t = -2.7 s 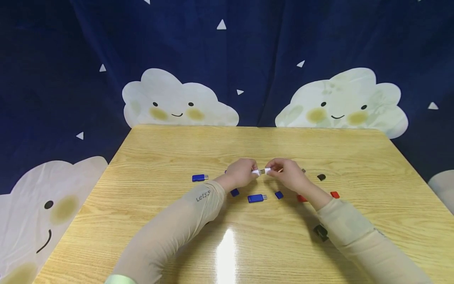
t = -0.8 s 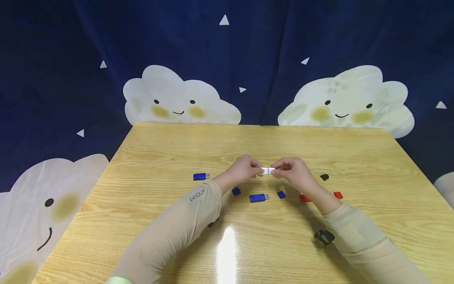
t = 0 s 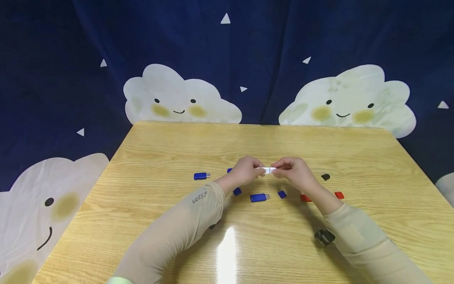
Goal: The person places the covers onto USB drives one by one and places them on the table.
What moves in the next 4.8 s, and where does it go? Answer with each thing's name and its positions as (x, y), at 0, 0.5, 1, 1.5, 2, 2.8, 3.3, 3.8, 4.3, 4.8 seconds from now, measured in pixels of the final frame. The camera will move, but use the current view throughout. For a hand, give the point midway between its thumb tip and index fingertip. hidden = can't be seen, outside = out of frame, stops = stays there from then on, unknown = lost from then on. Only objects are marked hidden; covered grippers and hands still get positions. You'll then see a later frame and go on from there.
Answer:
left hand: (267, 172) (265, 169) (265, 170) (263, 173) (259, 175) (259, 175) (260, 195) (261, 198) (259, 196) (261, 194)
right hand: (274, 170) (276, 170) (277, 170) (276, 173) (275, 176) (274, 176) (278, 174) (284, 188) (282, 196) (282, 191)

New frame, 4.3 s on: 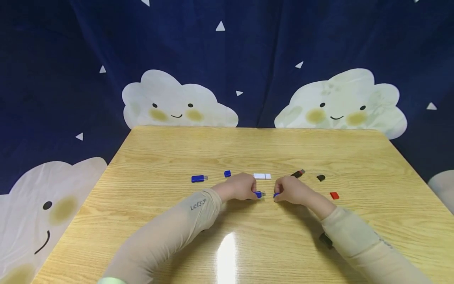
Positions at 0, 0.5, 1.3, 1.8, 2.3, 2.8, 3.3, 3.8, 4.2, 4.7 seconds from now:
blue USB drive: (258, 194) (258, 192) (261, 190) stops
blue USB cap: (277, 195) (276, 190) (272, 188) (271, 189) (271, 188) (271, 185) (272, 185) (272, 185) (273, 185) (275, 188)
left hand: (256, 197) (257, 195) (261, 193) (261, 193) (263, 190) (263, 185) (265, 185) (265, 186) (262, 188) (261, 190)
right hand: (278, 197) (278, 191) (275, 189) (273, 191) (272, 188) (272, 185) (274, 184) (274, 184) (274, 185) (275, 191)

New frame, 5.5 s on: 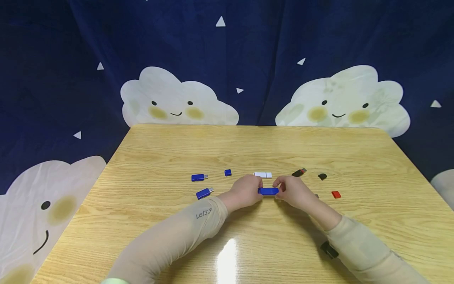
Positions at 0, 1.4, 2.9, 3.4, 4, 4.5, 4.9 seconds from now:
left hand: (262, 195) (261, 195) (261, 197) (251, 181) (200, 178) (199, 180) (197, 181)
right hand: (277, 192) (275, 195) (277, 198) (277, 198) (275, 195) (267, 182) (237, 169)

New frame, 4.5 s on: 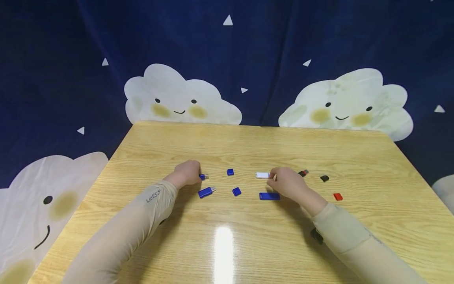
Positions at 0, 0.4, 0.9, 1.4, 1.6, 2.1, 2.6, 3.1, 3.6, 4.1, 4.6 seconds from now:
blue USB drive: (202, 177) (202, 177) (201, 176) (203, 173) (205, 169) (211, 168) (215, 169) (217, 170) (218, 170) (220, 171) (223, 172)
blue USB cap: (231, 172) (231, 172) (230, 172) (232, 171) (234, 171) (239, 169) (237, 170) (234, 171) stops
left hand: (201, 179) (200, 180) (201, 179) (203, 176) (206, 175) (213, 173) (217, 172) (218, 172) (219, 172) (221, 173) (224, 173)
right hand: (270, 182) (240, 169) (232, 174) (234, 174) (235, 175) (240, 172) (239, 173) (236, 172) (237, 171) (235, 171) (232, 171)

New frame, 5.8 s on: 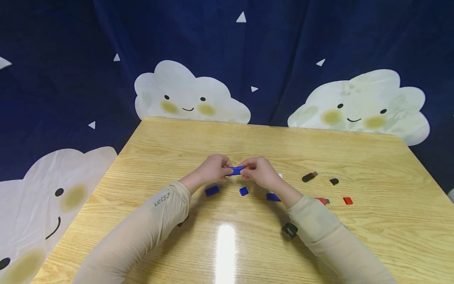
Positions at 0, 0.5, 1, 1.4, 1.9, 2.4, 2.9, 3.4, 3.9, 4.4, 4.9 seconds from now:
blue USB drive: (233, 171) (235, 171) (234, 171) (233, 166) (232, 166) (227, 168) (225, 168) (223, 169) (222, 169) stops
blue USB cap: (241, 170) (242, 170) (242, 171) (242, 166) (242, 166) (237, 167) (234, 167) (231, 170) (230, 171) stops
left hand: (234, 172) (236, 172) (236, 172) (236, 168) (234, 168) (228, 170) (223, 171) (221, 170) stops
right hand: (241, 170) (243, 170) (243, 170) (244, 165) (244, 167) (240, 167) (234, 168) (233, 170) (232, 171) stops

